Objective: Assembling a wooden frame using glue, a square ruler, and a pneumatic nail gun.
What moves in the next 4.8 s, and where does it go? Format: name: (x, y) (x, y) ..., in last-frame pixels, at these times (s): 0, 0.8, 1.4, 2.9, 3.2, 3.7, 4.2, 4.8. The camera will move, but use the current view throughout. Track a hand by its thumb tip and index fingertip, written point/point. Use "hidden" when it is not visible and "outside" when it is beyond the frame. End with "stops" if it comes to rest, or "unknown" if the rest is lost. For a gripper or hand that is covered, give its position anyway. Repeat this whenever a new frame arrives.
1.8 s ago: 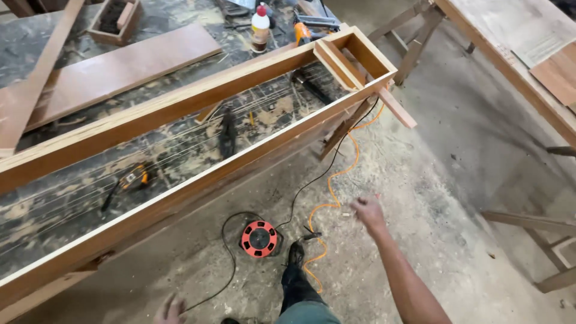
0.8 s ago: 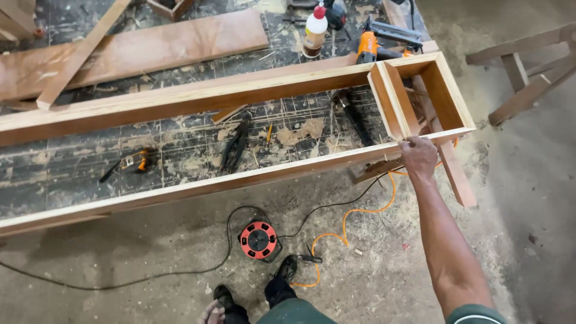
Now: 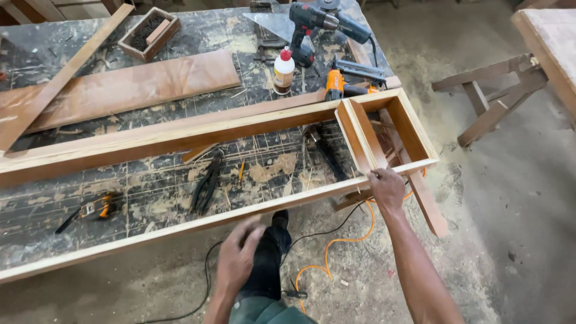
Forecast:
white glue bottle with red cap: (284, 73) (285, 84) (302, 80) (300, 89) (301, 80) (261, 88) (260, 97) (260, 97)
left hand: (256, 230)/(257, 218) (297, 95)/(276, 77) (312, 101)/(299, 72) (309, 116)/(301, 89) (309, 111)/(304, 80) (268, 110)/(250, 87) (257, 125)/(233, 107) (350, 191)/(356, 189)
right hand: (369, 173)/(373, 171) (380, 201)/(385, 192) (317, 91)/(328, 65) (333, 100)/(336, 80) (333, 101)/(333, 84) (382, 189)/(381, 174) (377, 219)/(374, 202) (374, 220)/(370, 203)

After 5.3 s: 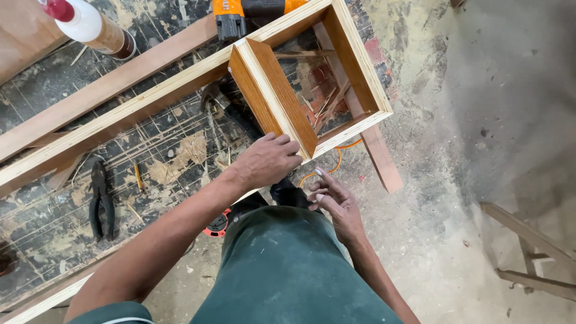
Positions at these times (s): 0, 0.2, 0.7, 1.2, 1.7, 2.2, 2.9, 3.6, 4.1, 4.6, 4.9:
left hand: (291, 166)/(292, 163) (296, 164)/(295, 160) (247, 166)/(247, 161) (241, 171)/(241, 163) (238, 169)/(239, 161) (235, 170)/(236, 164) (240, 169)/(242, 162) (307, 162)/(306, 157) (297, 158)/(299, 152) stops
right hand: (319, 198)/(317, 171) (317, 197)/(317, 171) (304, 188)/(308, 158) (308, 188)/(319, 157) (326, 188)/(335, 155) (328, 188)/(336, 156) (333, 190)/(333, 154) (343, 195)/(347, 179) (340, 195)/(342, 181) (339, 194)/(340, 180) (319, 175)/(324, 164)

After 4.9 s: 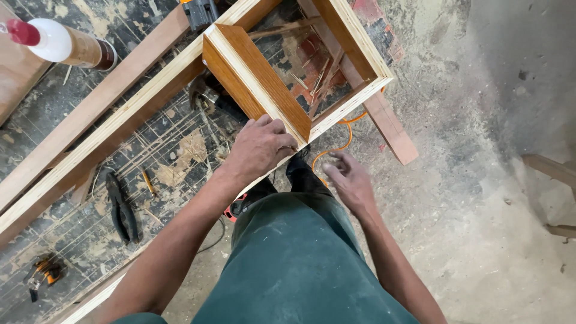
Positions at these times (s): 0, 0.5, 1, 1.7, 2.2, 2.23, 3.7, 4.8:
left hand: (293, 155)/(293, 149) (293, 154)/(291, 149) (291, 155)/(293, 140) (293, 147)/(286, 129) (291, 143)/(284, 125) (290, 143)/(284, 124) (287, 153)/(287, 146) (291, 174)/(287, 141)
right hand: (322, 167)/(329, 153) (300, 151)/(311, 139) (302, 151)/(312, 137) (301, 150)/(314, 135) (310, 155)/(318, 136) (312, 155)/(320, 135) (317, 157)/(329, 137) (345, 144)/(360, 122)

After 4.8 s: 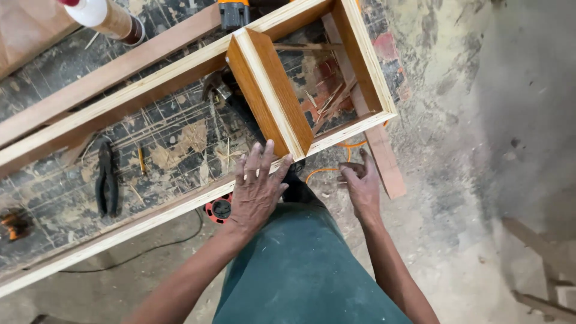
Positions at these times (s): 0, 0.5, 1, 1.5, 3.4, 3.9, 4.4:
white glue bottle with red cap: (105, 16) (105, 16) (105, 16) (105, 16) outside outside outside
left hand: (286, 185)/(288, 153) (281, 192)/(286, 164) (144, 259)/(113, 251) (163, 286)/(151, 285) outside outside outside
right hand: (343, 167)/(361, 150) (358, 141)/(377, 120) (200, 151)/(182, 125) (241, 143)/(230, 125) outside outside outside

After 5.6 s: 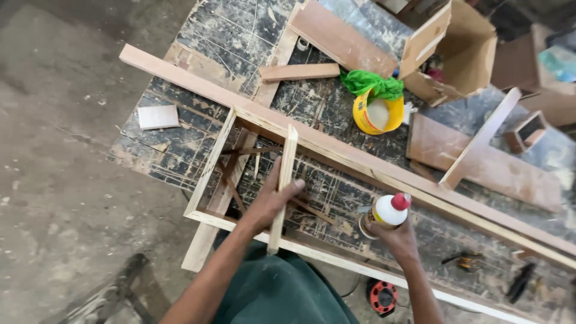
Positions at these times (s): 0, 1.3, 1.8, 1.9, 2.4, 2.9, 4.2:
white glue bottle with red cap: (384, 215) (413, 224) (413, 224) (413, 224) (413, 224) (413, 224) (416, 254)
short wooden divider with pointed ends: (283, 187) (290, 178) (289, 175) (288, 174) (290, 172) (296, 189) (303, 199)
left hand: (303, 186)/(276, 156) (305, 194)/(271, 154) (306, 195)/(271, 153) (306, 194)/(272, 151) (307, 193)/(272, 150) (304, 175)/(283, 142) (315, 218)/(296, 180)
right hand: (369, 225)/(387, 202) (360, 229)/(361, 227) (311, 145)/(309, 138) (308, 148)/(306, 139) (306, 147)/(305, 136) (311, 158)/(310, 146) (402, 258)/(424, 250)

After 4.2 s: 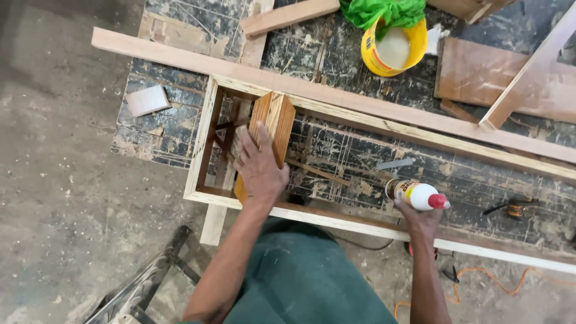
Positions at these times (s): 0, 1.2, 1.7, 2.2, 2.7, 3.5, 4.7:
white glue bottle with red cap: (415, 195) hidden hidden outside (506, 255) (506, 224) (508, 218)
short wooden divider with pointed ends: (266, 144) (310, 165) (324, 194) (375, 206) (387, 212) (394, 214) (392, 209)
left hand: (290, 165)/(260, 122) (312, 166)/(313, 156) (334, 193)/(329, 184) (379, 208)/(372, 195) (385, 220)/(386, 199) (389, 223)/(398, 203) (384, 218)/(393, 201)

